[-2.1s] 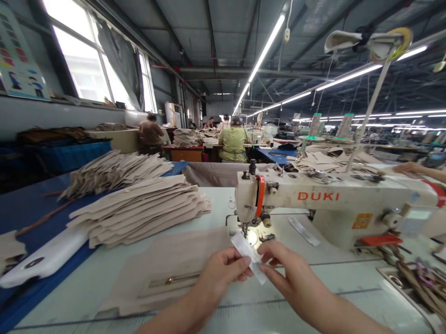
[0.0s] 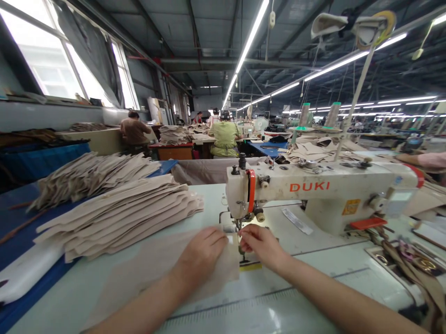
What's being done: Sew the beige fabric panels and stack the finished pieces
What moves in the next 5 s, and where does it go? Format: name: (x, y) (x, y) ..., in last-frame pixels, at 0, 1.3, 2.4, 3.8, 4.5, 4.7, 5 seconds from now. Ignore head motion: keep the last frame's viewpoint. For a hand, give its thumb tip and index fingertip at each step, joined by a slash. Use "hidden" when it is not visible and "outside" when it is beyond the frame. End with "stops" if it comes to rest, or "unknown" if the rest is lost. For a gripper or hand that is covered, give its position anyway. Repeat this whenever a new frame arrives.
beige fabric panel with zipper: (166, 276) (167, 265) (168, 262) (179, 268) (182, 255) (184, 252) (186, 249)
left hand: (223, 243)/(230, 246) (221, 243)/(229, 250) (218, 246)/(231, 249) (234, 260)/(237, 248) (238, 250)/(240, 240) stops
right hand: (236, 235)/(239, 241) (233, 273)/(228, 274) (234, 272)/(228, 273) (243, 250)/(240, 253) (244, 243)/(245, 248) stops

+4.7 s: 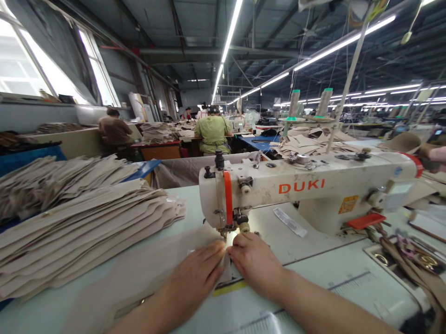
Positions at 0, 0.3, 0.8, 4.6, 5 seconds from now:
beige fabric panel with zipper: (150, 281) (152, 277) (148, 278) (43, 219) (43, 219)
left hand: (221, 267)/(226, 252) (221, 265)/(229, 250) (220, 258)/(226, 246) outside/(118, 316) (141, 292)/(165, 267)
right hand: (229, 256)/(232, 260) (229, 256)/(233, 261) (230, 256)/(234, 261) (232, 271)/(227, 281) (230, 274)/(224, 284)

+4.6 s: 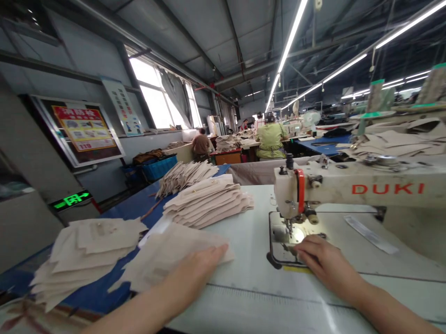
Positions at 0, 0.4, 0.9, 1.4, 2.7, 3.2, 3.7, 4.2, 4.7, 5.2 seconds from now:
beige fabric panel with zipper: (171, 257) (208, 253) (231, 256) (229, 254) (233, 242) (234, 236) (234, 241) stops
white satin label: hidden hidden hidden hidden (360, 223) (363, 229) (359, 238) (282, 258) (279, 245) (285, 232)
left hand: (207, 267)/(227, 249) (241, 237)/(249, 230) (257, 274)/(260, 245) (252, 283)/(264, 259) (276, 252)/(277, 234) (276, 252)/(275, 233) (275, 243)/(276, 234) (281, 247)/(279, 253) (271, 241)/(275, 233) (277, 235)/(285, 238)
right hand: (299, 250)/(294, 257) (297, 251)/(292, 258) (289, 275)/(283, 281) (295, 254)/(289, 255) (376, 236)/(372, 239) (382, 234)/(377, 239) (362, 241)/(358, 247) (291, 259)/(289, 254) (289, 239)/(293, 249) unknown

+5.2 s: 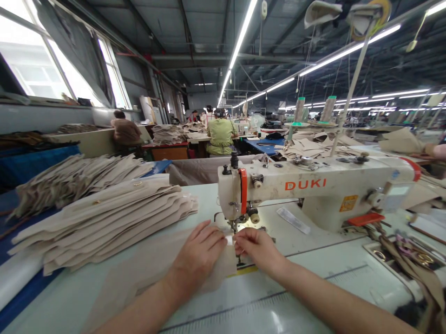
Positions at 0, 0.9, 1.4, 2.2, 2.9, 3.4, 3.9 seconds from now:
beige fabric panel with zipper: (162, 275) (168, 276) (167, 274) (165, 275) (164, 272) (171, 261) (172, 262)
left hand: (219, 247)/(228, 248) (225, 246)/(229, 253) (222, 251)/(232, 255) (221, 253)/(231, 256) (225, 270)/(233, 249) (230, 254)/(235, 239) (229, 254)/(235, 239)

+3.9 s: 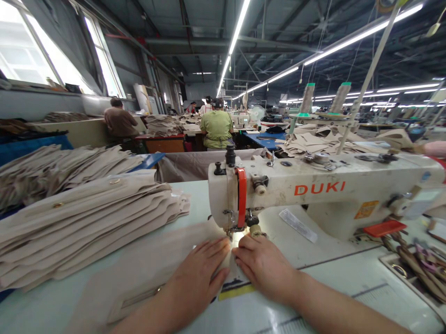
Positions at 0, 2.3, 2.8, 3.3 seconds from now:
beige fabric panel with zipper: (152, 280) (43, 209) (51, 205) (51, 205)
left hand: (223, 268)/(231, 249) (74, 228)/(74, 208) unknown
right hand: (237, 260)/(236, 262) (240, 282)/(233, 287) unknown

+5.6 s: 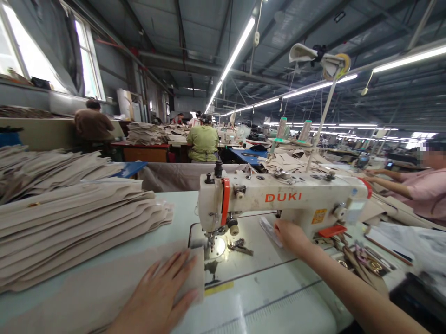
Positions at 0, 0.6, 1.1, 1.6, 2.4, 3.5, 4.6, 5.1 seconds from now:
beige fabric panel with zipper: (118, 292) (91, 327) (94, 328) (103, 319) (115, 308) (110, 307) (132, 289) (137, 283)
white satin label: hidden (221, 298) (189, 281) (199, 270) hidden hidden hidden hidden
left hand: (192, 290)/(196, 260) (204, 293)/(222, 277) (169, 289)/(184, 278) (189, 282)/(197, 279) (193, 272)/(198, 281) (189, 273)/(198, 281) (204, 270)/(211, 257) (204, 270)/(213, 257)

